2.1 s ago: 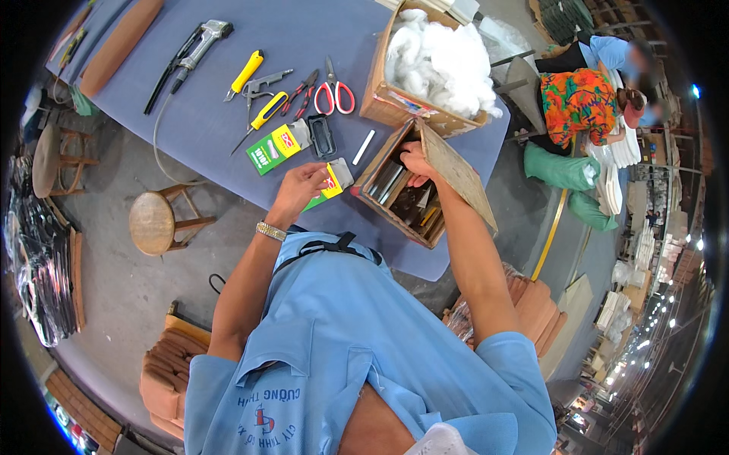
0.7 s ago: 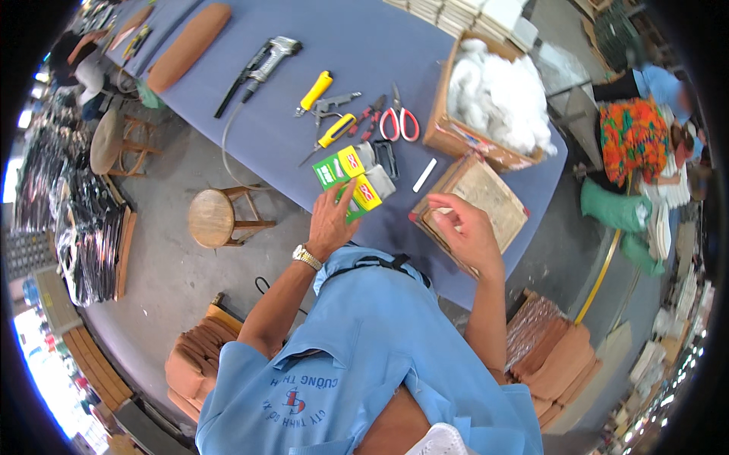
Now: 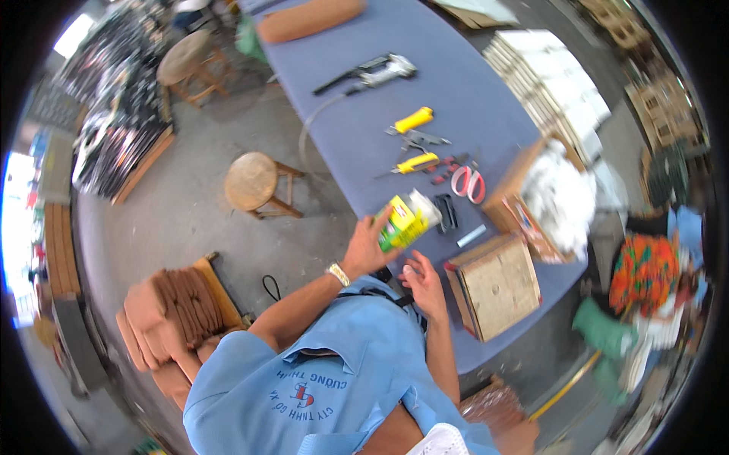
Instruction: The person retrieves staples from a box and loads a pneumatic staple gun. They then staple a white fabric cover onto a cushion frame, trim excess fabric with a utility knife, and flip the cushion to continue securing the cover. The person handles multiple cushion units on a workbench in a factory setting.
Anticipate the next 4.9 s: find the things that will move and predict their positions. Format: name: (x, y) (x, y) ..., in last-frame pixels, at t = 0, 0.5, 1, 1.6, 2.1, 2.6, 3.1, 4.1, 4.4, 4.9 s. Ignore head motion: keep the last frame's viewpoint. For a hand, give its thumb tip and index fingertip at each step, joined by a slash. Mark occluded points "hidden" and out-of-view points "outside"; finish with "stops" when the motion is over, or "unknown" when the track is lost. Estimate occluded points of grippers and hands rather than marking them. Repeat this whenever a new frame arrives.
green and yellow staple boxes: (407, 221) (295, 213) (178, 208) (110, 203) (77, 215) (63, 210) (83, 195) (67, 158) (80, 164) (76, 120)
left hand: (398, 250)/(388, 206) (284, 237)/(270, 210) (169, 219)/(172, 211) (111, 213)/(116, 210) (74, 217)/(76, 218) (83, 242)/(90, 243) (92, 250)/(97, 252) (73, 207)/(76, 209) (65, 183)/(67, 183) (73, 163)/(74, 165)
right hand: (404, 269)/(410, 253) (299, 230)/(306, 207) (179, 214)/(184, 202) (107, 206)/(108, 197) (76, 217)/(78, 213) (62, 212)/(65, 211) (82, 201)/(86, 196) (66, 162)/(69, 157) (78, 167)/(82, 164) (75, 122)/(78, 118)

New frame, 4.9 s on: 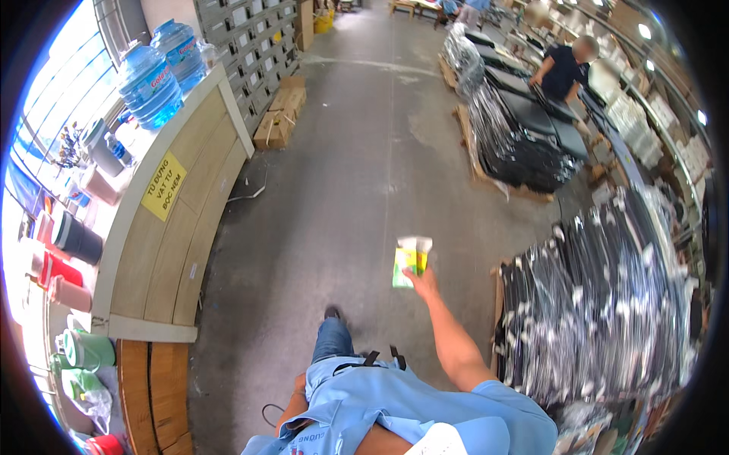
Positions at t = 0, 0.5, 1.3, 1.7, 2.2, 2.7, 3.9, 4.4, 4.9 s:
green and yellow staple boxes: (410, 262) (414, 264) (387, 67) (380, 45) (374, 26) (370, 56) hidden hidden hidden
left hand: (317, 373)/(315, 373) (299, 195)/(299, 199) (321, 128)/(318, 133) (330, 58)/(330, 61) (322, 76)/(320, 78) (311, 45)/(312, 47) (360, 63)/(363, 67) (358, 72)/(358, 76) (373, 93)/(374, 95)
right hand: (408, 275)/(421, 269) (404, 258)/(411, 254) (382, 69)/(394, 70) (385, 108)/(393, 113) (369, 25)/(378, 27) (366, 54)/(373, 57) (330, 41)/(330, 45) (323, 60)/(323, 61) (313, 100)/(313, 104)

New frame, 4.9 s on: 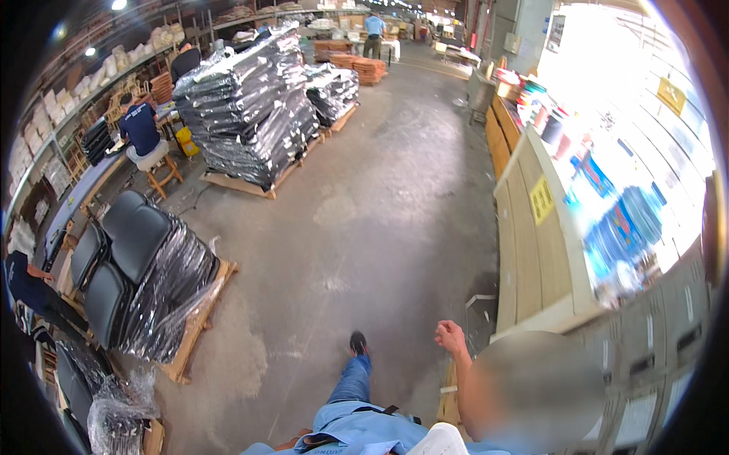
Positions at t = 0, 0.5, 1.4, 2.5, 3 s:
left hand: (315, 424)/(312, 427) (346, 205)/(346, 207) (375, 133)/(373, 136) (380, 90)/(380, 92) (373, 98)/(373, 101)
right hand: (439, 327)/(437, 327) (420, 344)/(421, 351) (426, 185)/(428, 189) (416, 119)/(416, 122) (409, 86)/(409, 88)

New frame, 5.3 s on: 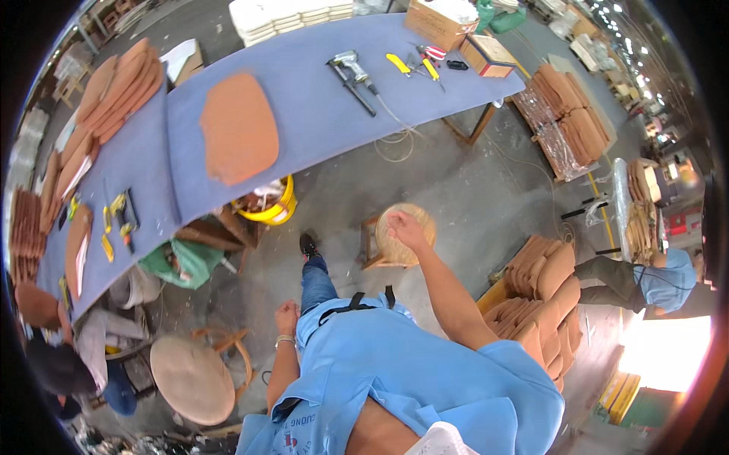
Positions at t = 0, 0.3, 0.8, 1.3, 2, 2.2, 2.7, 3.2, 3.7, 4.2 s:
silver pneumatic staple gun: (353, 74) (353, 74) (353, 74) (345, 77) (357, 56) (354, 51) (365, 59) (351, 58) stops
strip of metal staples: hidden hidden (458, 55) (453, 57) (451, 44) (456, 38) (416, 53) (364, 62) (362, 55) (356, 60)
left hand: (291, 302)/(295, 306) (299, 196)/(303, 196) (345, 117)/(339, 121) (344, 135)/(327, 120) (341, 103)/(325, 94) (320, 87)/(317, 73) (320, 99)/(325, 82) (311, 91)/(320, 75) stops
right hand: (386, 227)/(386, 226) (375, 199)/(372, 201) (459, 115)/(456, 117) (451, 69)/(455, 69) (449, 49)/(451, 51) (456, 42)/(457, 42) (416, 64)/(414, 62) (368, 69)/(366, 67) stops

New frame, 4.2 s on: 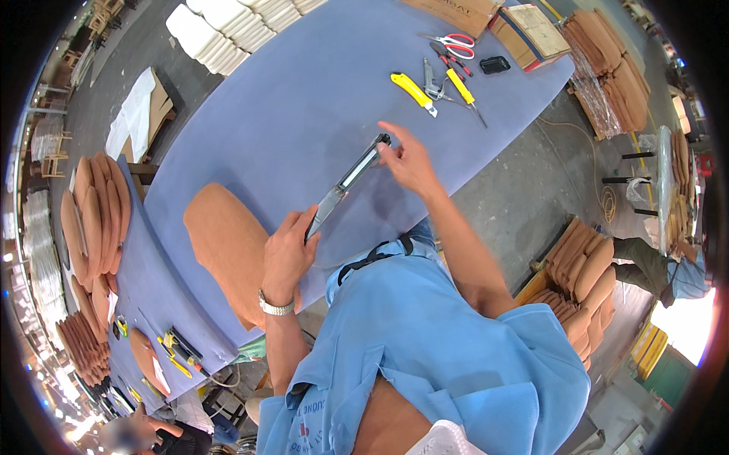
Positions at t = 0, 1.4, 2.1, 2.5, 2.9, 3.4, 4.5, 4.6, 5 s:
silver pneumatic staple gun: (344, 187) (430, 153) (463, 117) (392, 183) (397, 172) (399, 152) (407, 156) stops
brown cushion with white lining: (231, 250) (231, 250) (231, 250) (231, 250) (231, 250) (256, 255) (291, 189) (287, 190) (282, 191)
left hand: (318, 237)/(315, 208) (358, 162)/(345, 127) (382, 169)/(355, 121) outside outside (246, 328)/(253, 324) (274, 249)/(275, 240) (282, 235)/(284, 227) (283, 232)/(282, 220)
right hand: (381, 145)/(379, 132) (387, 159)/(377, 179) (407, 159)/(398, 124) (408, 189)/(392, 156) (419, 186)/(403, 154) (410, 139)/(407, 128) (307, 190)/(307, 185) (301, 192)/(305, 197) (293, 201)/(291, 199)

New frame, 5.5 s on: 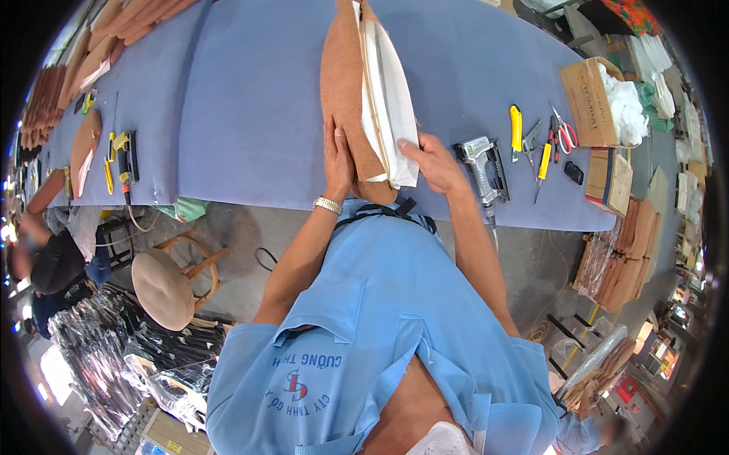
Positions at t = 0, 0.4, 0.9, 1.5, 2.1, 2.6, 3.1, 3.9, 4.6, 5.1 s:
brown cushion with white lining: (367, 100) (358, 96) (358, 94) (343, 103) (354, 102) (402, 121) (438, 131) (432, 126) (409, 115) (414, 118)
left hand: (339, 128)/(330, 116) (325, 126)/(330, 115) (353, 125)/(349, 115) (376, 63)/(368, 19) (383, 202)/(341, 169) (426, 216)/(392, 193) (445, 218)/(413, 205) (427, 220)/(409, 205) (400, 217)/(381, 197) (402, 214)/(382, 195)
right hand: (399, 143)/(386, 139) (388, 134)/(376, 137) (386, 174)/(395, 140) (402, 137)/(387, 145) (383, 145)/(380, 157) (434, 182)/(436, 189) (448, 210)/(457, 190) (421, 219)/(436, 213) (397, 216)/(409, 212) (411, 221)/(414, 217)

